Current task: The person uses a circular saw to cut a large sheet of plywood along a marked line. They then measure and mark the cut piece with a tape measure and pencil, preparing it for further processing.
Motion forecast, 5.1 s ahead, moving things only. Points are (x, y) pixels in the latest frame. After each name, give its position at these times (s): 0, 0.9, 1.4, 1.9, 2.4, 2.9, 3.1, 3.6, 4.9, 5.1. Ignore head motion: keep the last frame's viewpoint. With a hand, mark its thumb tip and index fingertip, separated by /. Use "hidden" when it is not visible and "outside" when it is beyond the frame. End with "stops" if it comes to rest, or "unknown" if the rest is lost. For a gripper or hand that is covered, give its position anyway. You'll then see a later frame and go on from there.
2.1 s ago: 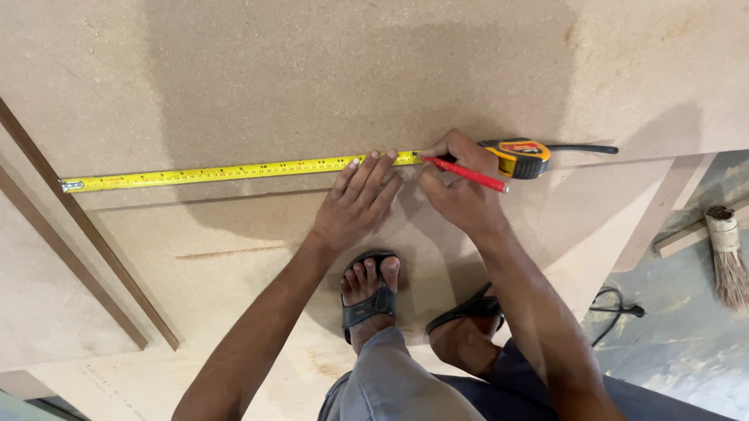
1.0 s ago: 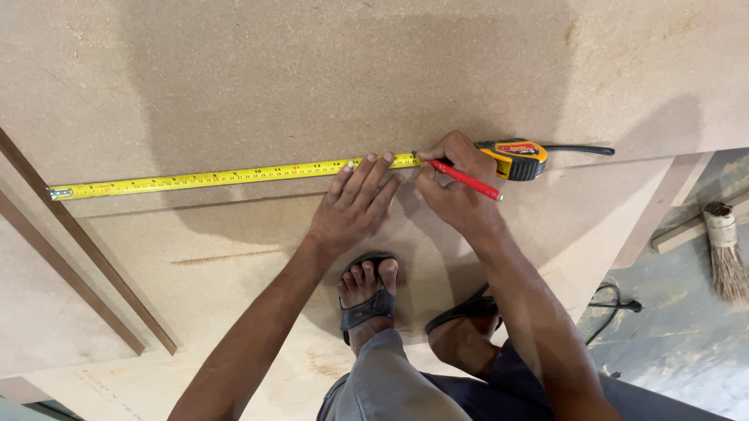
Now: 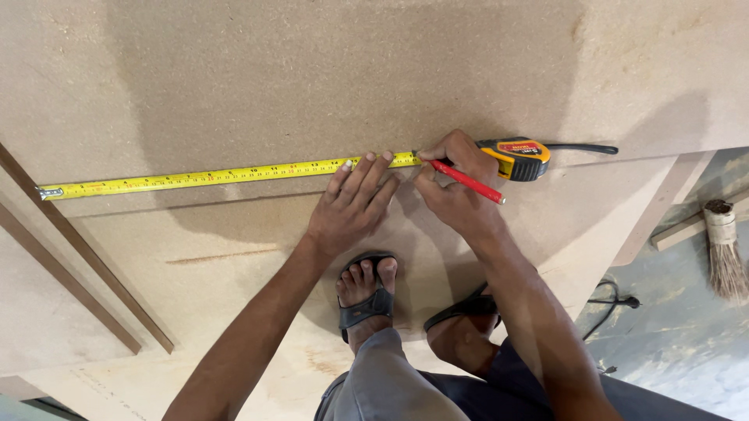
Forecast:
red pencil: (463, 179) (464, 180) (464, 178) (462, 177) (463, 178) (475, 177) (484, 173) (489, 165) (446, 175) (446, 174)
yellow and black tape measure: (518, 158) (517, 158) (517, 159) (518, 159) (517, 158) (521, 159) (531, 157) (539, 158) (510, 155) (510, 155)
left hand: (385, 198)/(396, 174) (386, 196)/(396, 175) (385, 197)/(397, 173) (387, 197)/(397, 175) (385, 199)/(396, 174) (383, 195)/(392, 168) (384, 194)/(391, 164) (383, 196)/(389, 164) (361, 195)/(370, 165) (361, 195)/(370, 165)
right hand: (425, 159)/(433, 157) (428, 162)/(433, 157) (428, 158)/(433, 151) (429, 158)/(432, 150) (428, 158)/(432, 152) (436, 158)/(439, 153) (446, 153)/(450, 149) (450, 149)/(454, 146) (408, 158)/(411, 155) (408, 158)/(412, 156)

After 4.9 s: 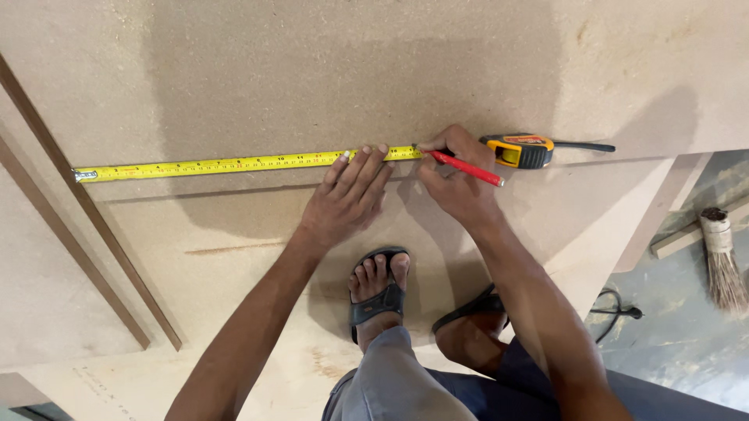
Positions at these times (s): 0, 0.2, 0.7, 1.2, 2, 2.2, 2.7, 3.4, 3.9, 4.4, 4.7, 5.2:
red pencil: (463, 167) (463, 167) (463, 166) (464, 167) (465, 166) (464, 165) (464, 166) (464, 163) (476, 151) (483, 166) (487, 149) (490, 142)
yellow and black tape measure: (522, 151) (522, 151) (521, 150) (522, 150) (522, 151) (522, 151) (522, 150) (522, 150) (526, 151) (479, 151) (481, 147) (481, 144)
right hand: (427, 151)/(431, 148) (427, 152)/(431, 149) (426, 152)/(429, 148) (428, 154)/(431, 149) (429, 153)/(432, 148) (429, 152)/(432, 147) (429, 150)/(431, 144) (427, 148)/(430, 142) (442, 134)/(440, 126) (465, 151)/(476, 139) (462, 148)/(491, 137) (460, 145)/(492, 133)

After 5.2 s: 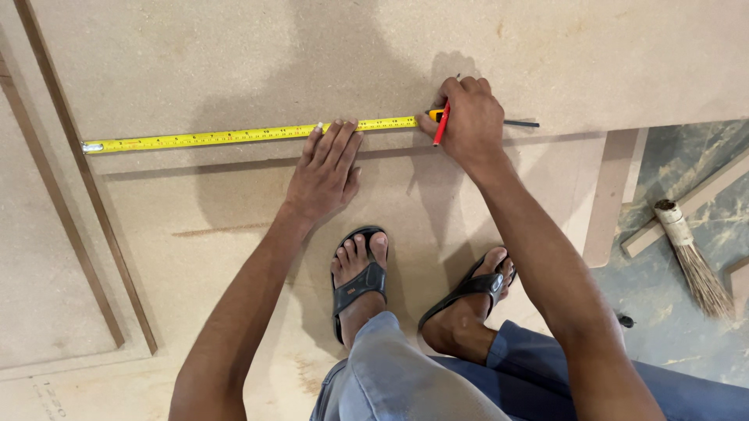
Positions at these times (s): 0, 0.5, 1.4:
red pencil: (445, 116) (444, 117) (508, 154)
yellow and black tape measure: (437, 116) (435, 115) (465, 170)
left hand: (356, 171)/(358, 132) (358, 173)/(357, 136) (267, 86)/(286, 94)
right hand: (421, 121)/(445, 107) (419, 119)/(440, 107) (482, 141)/(517, 123)

